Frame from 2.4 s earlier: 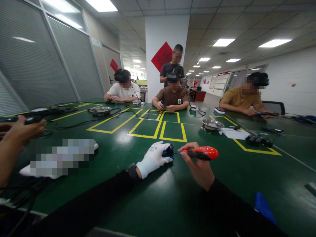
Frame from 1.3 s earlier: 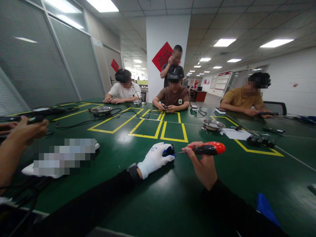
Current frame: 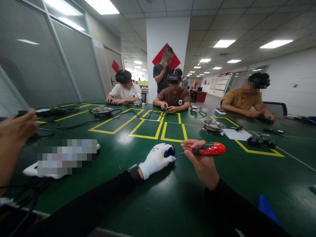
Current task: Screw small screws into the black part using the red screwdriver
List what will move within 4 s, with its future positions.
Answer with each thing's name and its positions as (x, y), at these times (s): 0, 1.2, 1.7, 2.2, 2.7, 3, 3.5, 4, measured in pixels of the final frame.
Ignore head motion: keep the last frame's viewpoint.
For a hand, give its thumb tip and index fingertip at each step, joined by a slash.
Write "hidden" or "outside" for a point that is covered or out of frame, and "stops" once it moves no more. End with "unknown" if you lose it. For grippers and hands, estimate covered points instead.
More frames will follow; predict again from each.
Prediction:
red and black screwdriver: (200, 151) (199, 151) (197, 157) (194, 157) (214, 145) (213, 145) (203, 144) (192, 146)
left hand: (175, 157)/(173, 151) (175, 157)/(173, 151) (174, 157)/(173, 152) (175, 157)/(173, 152) (175, 159)/(175, 144) (174, 159)/(172, 142) (170, 153)/(172, 140) (159, 145)/(161, 142)
right hand: (188, 151)/(190, 149) (187, 152)/(193, 147) (183, 155)/(191, 153) (184, 157)/(183, 155) (204, 143)/(203, 141) (202, 142)/(202, 139) (196, 143)/(199, 140) (191, 145)/(191, 146)

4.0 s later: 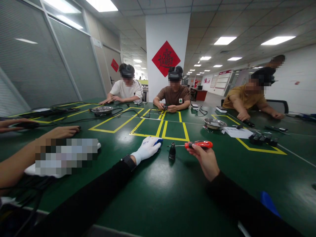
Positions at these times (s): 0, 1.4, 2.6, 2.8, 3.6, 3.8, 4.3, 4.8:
red and black screwdriver: (194, 145) (199, 140) (203, 145) (202, 146) (203, 146) (202, 146) (206, 149) (195, 141)
left hand: (160, 144)/(162, 141) (157, 137)/(160, 134) (175, 161)/(174, 138) (176, 161)/(175, 139) (176, 159)/(176, 139) (175, 153)/(176, 142) (174, 153)/(177, 146) (175, 158)/(174, 140)
right hand: (192, 144)/(192, 144) (203, 139)/(205, 140) (205, 138)/(204, 141) (204, 138)/(203, 142) (205, 138)/(204, 142) (204, 138)/(204, 143) (209, 137)/(208, 143) (200, 138)/(199, 137)

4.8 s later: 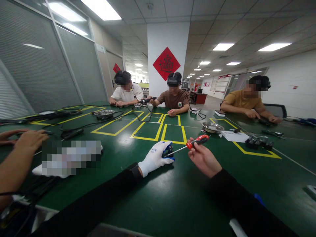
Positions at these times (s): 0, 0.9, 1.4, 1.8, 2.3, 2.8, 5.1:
red and black screwdriver: (191, 144) (196, 148) (195, 149) (198, 154) (197, 148) (186, 164) (176, 167)
left hand: (173, 160)/(172, 143) (173, 160)/(172, 149) (173, 159)/(171, 150) (173, 158)/(172, 152) (174, 158)/(173, 152) (172, 157)/(172, 150) (171, 157)/(171, 148)
right hand: (195, 142)/(194, 141) (188, 149)/(186, 149) (188, 150)/(186, 148) (185, 151)/(190, 148) (189, 147)/(187, 147) (182, 156)/(187, 165) unknown

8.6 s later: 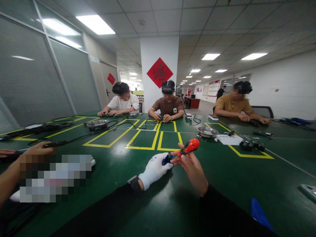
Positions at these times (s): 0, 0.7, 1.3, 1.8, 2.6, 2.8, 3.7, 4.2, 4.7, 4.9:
red and black screwdriver: (184, 151) (186, 153) (185, 151) (186, 150) (186, 151) (190, 161) (194, 154) (193, 154) (191, 152) (195, 159)
right hand: (182, 155)/(179, 149) (182, 157)/(181, 149) (183, 156)/(180, 149) (184, 155)/(181, 150) (182, 156)/(181, 149) (180, 158)/(184, 158) (188, 155)/(189, 149) (186, 156)/(186, 151) (185, 156)/(184, 151) (184, 157)/(188, 156)

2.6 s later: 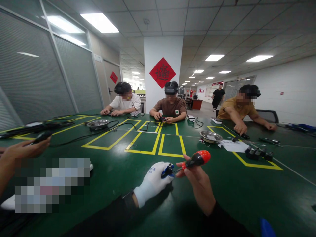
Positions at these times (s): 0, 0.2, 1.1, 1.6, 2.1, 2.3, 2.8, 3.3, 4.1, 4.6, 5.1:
red and black screwdriver: (191, 163) (195, 175) (199, 167) (198, 167) (196, 165) (200, 173) (198, 172) (201, 181) (200, 171) stops
left hand: (172, 176)/(173, 171) (175, 174)/(176, 168) (176, 180)/(176, 173) (176, 180)/(176, 173) (176, 180)/(176, 173) (176, 180)/(175, 174) (177, 180)/(175, 174) (177, 180)/(176, 173) (175, 183)/(175, 172) (177, 181)/(174, 174) (177, 180)/(175, 176)
right hand: (186, 169)/(185, 160) (184, 172)/(188, 172) (193, 168)/(194, 161) (191, 169)/(190, 163) (189, 169)/(188, 163) (188, 170)/(192, 169) (187, 171)/(189, 168) (182, 177)/(190, 176) (187, 171)/(185, 174) (188, 170)/(185, 175) (186, 173)/(187, 166)

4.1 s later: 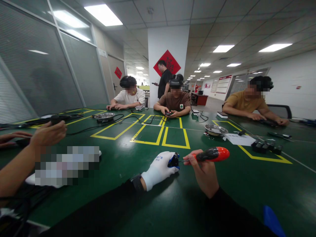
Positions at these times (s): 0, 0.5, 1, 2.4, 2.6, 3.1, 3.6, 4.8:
red and black screwdriver: (203, 157) (203, 156) (202, 156) (200, 155) (199, 155) (199, 157) (201, 163) (213, 157)
right hand: (190, 156)/(188, 159) (190, 155)/(188, 160) (189, 157)/(190, 151) (190, 158)/(188, 154) (189, 158)/(187, 155) (188, 159)/(185, 158) (186, 160)/(193, 161) (204, 148)/(203, 155)

